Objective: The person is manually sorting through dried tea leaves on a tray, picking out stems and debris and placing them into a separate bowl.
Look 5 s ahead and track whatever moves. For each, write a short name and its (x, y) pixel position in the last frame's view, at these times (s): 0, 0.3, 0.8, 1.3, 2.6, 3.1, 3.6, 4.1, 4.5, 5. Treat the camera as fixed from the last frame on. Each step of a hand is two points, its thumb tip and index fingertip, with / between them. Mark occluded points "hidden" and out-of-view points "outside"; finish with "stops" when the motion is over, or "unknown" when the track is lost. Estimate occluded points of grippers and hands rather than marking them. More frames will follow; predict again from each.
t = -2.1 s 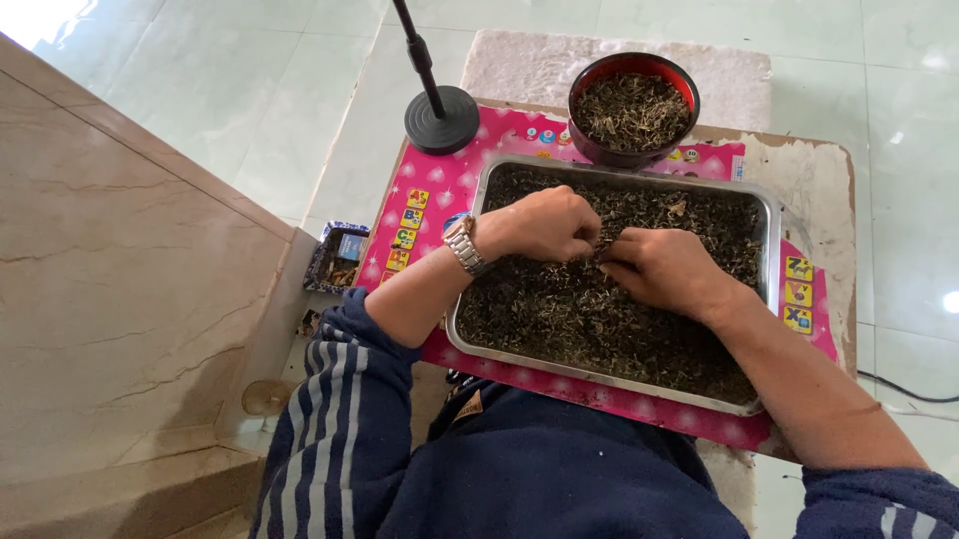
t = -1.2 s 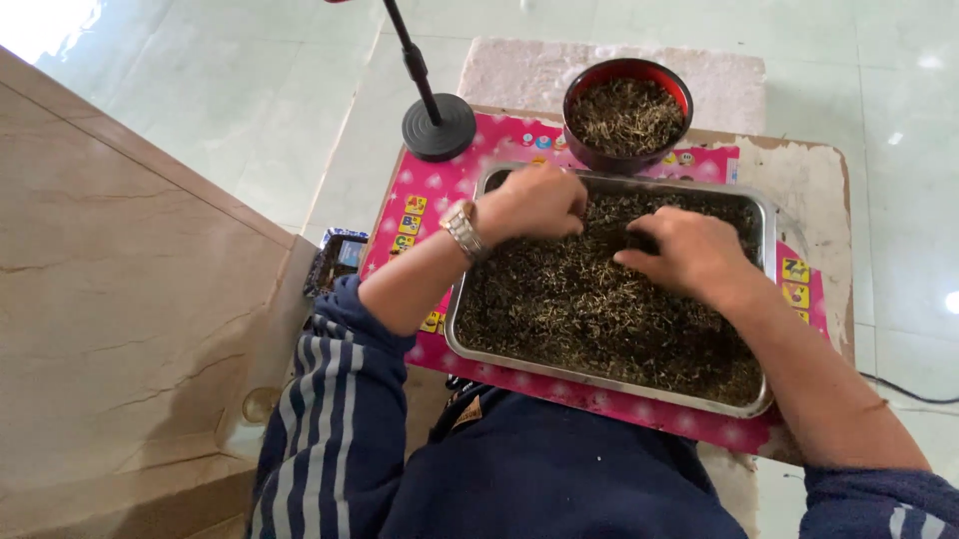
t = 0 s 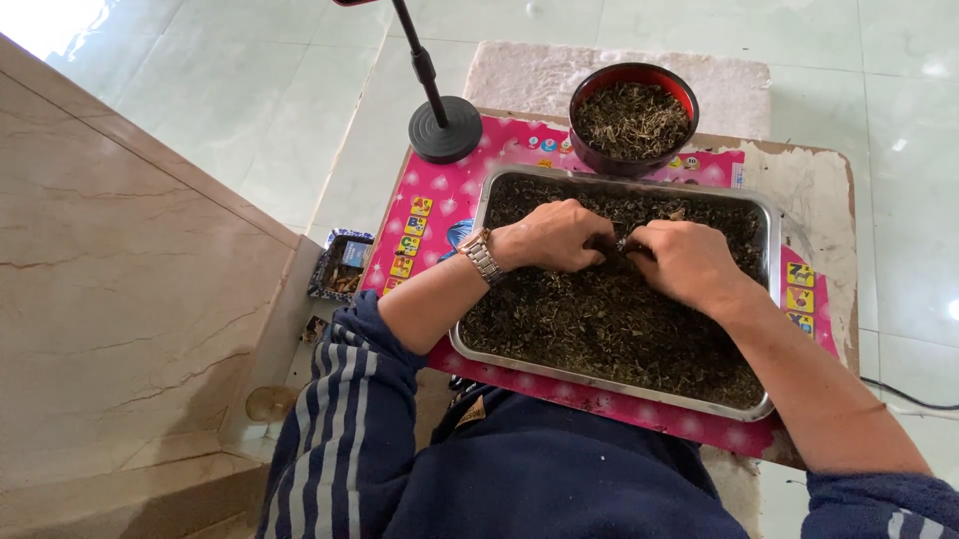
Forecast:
left hand: (602, 258)/(609, 246) (600, 259)/(606, 249) (600, 259)/(606, 250) (599, 258)/(604, 250) (600, 260)/(605, 248) (617, 230)/(621, 222) (611, 235)/(618, 227) (599, 259)/(604, 252) (612, 243)/(610, 237) (606, 238)/(596, 237)
right hand: (634, 257)/(637, 249) (633, 253)/(640, 247) (633, 256)/(640, 249) (633, 255)/(639, 251) (633, 258)/(641, 250) (612, 267)/(621, 259) (608, 269)/(619, 256) (609, 271)/(623, 252) (620, 259)/(626, 251) (627, 257)/(626, 242)

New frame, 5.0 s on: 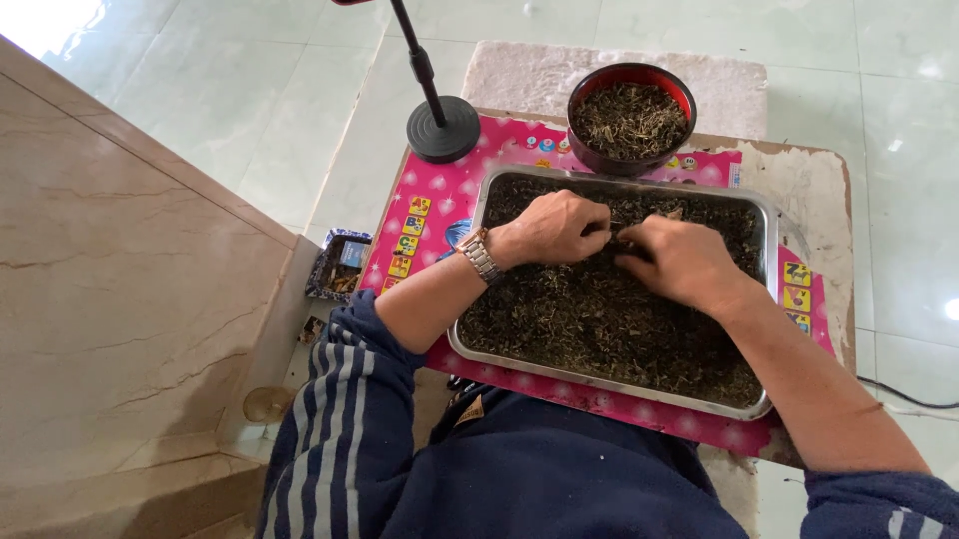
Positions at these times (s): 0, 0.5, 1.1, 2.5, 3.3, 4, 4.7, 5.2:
pinch of dried tea stems: hidden hidden (617, 238) (611, 234) (621, 158) hidden hidden hidden
left hand: (603, 237)/(593, 236) (592, 246)/(585, 235) (606, 242)/(615, 237) (607, 235)/(615, 224) (616, 176)/(613, 180) (606, 178)/(585, 168) (589, 247)/(593, 245) (608, 229)/(606, 229)

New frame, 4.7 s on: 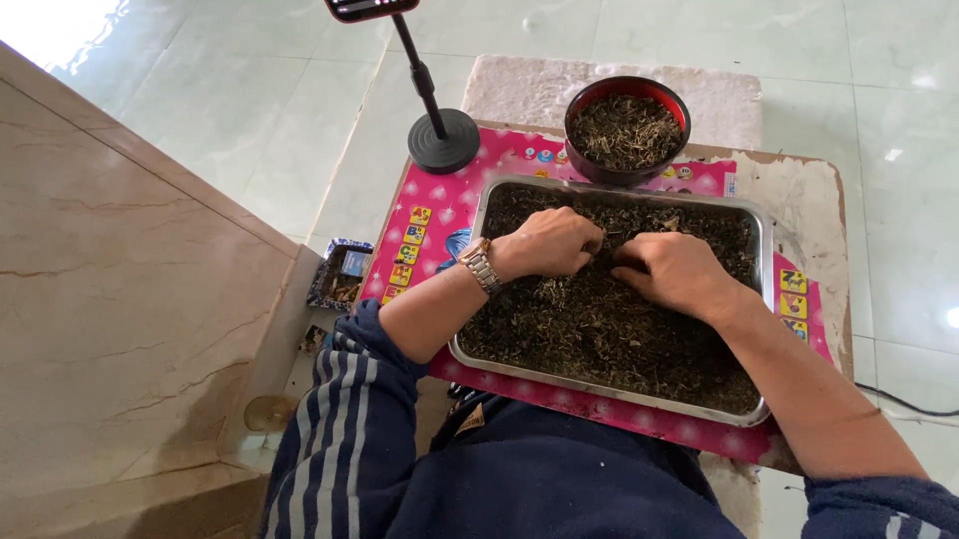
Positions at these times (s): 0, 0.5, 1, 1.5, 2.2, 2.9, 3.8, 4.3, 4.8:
left hand: (588, 256)/(591, 253) (607, 238)/(604, 238) (623, 116)/(629, 124) (580, 268)/(581, 264) (599, 247)/(610, 240) (605, 296)/(606, 283) (593, 295)/(594, 279) (606, 260)/(605, 256) (604, 263)/(599, 257)
right hand: (616, 270)/(620, 263) (611, 272)/(616, 265) (612, 271)/(614, 261) (605, 279)/(615, 268) (618, 267)/(617, 261) (603, 287)/(606, 269) (605, 293)/(613, 276) (624, 284)/(588, 266) outside/(597, 487)

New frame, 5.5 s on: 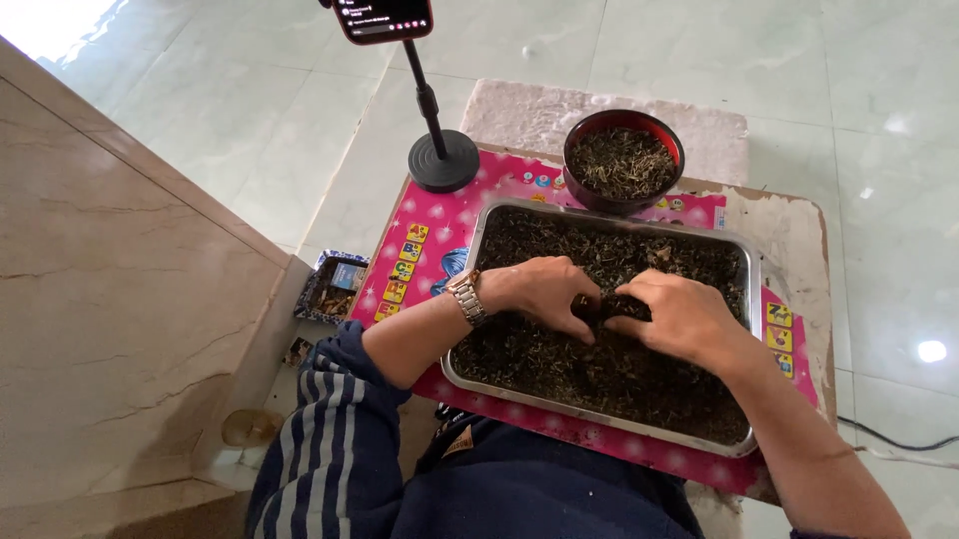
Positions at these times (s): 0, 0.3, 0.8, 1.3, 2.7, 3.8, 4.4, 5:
left hand: (591, 333)/(595, 310) (596, 294)/(607, 285) (598, 319)/(600, 300) (592, 284)/(593, 283) (587, 280)/(586, 269) (546, 253)/(537, 258) (541, 250)/(536, 250) (590, 191)/(596, 165)
right hand: (608, 316)/(619, 289) (619, 304)/(618, 296) (624, 289)/(620, 283) (651, 175)/(643, 181) (661, 257)/(648, 263) (650, 271)/(659, 275) (638, 260)/(630, 263) (656, 223)/(674, 221)

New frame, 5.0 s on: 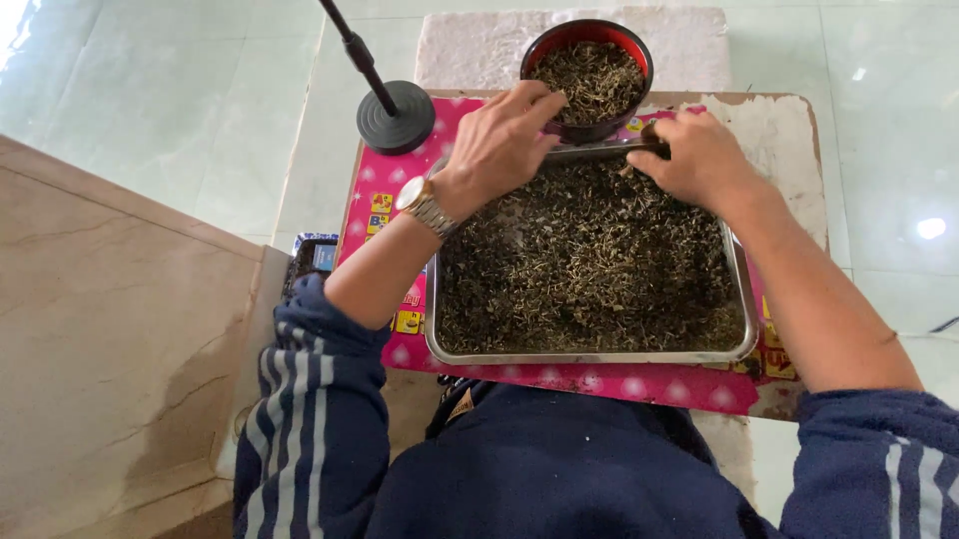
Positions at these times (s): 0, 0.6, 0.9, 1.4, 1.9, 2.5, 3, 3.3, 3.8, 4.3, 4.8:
left hand: (556, 131)/(559, 101) (569, 136)/(564, 128) (548, 199)/(542, 188) (566, 212)/(568, 212) (566, 255)/(566, 240) (557, 200)/(556, 199) (574, 218)/(577, 215) (573, 214)/(579, 210) (554, 194)/(556, 193) (553, 150)/(554, 162) (543, 263)/(568, 237)
right hand: (634, 154)/(653, 149) (641, 158)/(650, 142) (634, 209)/(646, 195) (636, 188)/(625, 179) (598, 210)/(593, 196) (611, 225)/(613, 217) (576, 232)/(585, 222) (578, 225)/(576, 218) (600, 225)/(606, 225) (639, 233)/(641, 231) (605, 253)/(601, 231)

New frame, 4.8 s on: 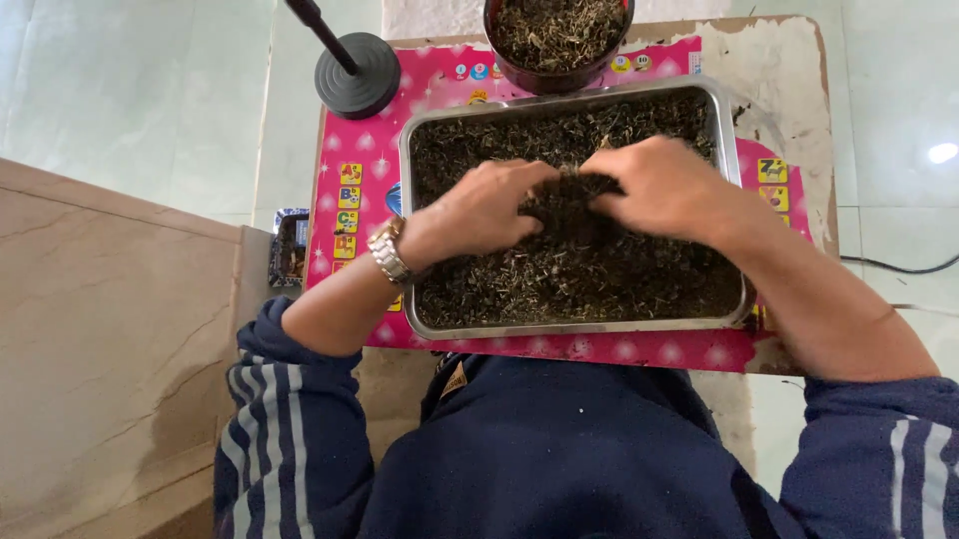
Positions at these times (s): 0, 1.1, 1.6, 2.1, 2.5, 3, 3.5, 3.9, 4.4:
left hand: (527, 223)/(554, 193) (473, 159)/(475, 170) (506, 77)/(507, 100) (563, 33)/(566, 55) (546, 41)/(555, 50) (521, 88)/(523, 96) (518, 133)/(516, 135) (526, 168)/(528, 167) (524, 170)/(527, 168)
right hand: (595, 208)/(590, 183) (580, 190)/(589, 187) (590, 137)/(593, 132) (579, 72)/(582, 81) (579, 20)/(579, 35) (568, 49)/(579, 66) (597, 51)/(598, 72) (625, 112)/(614, 114) (646, 118)/(640, 129)

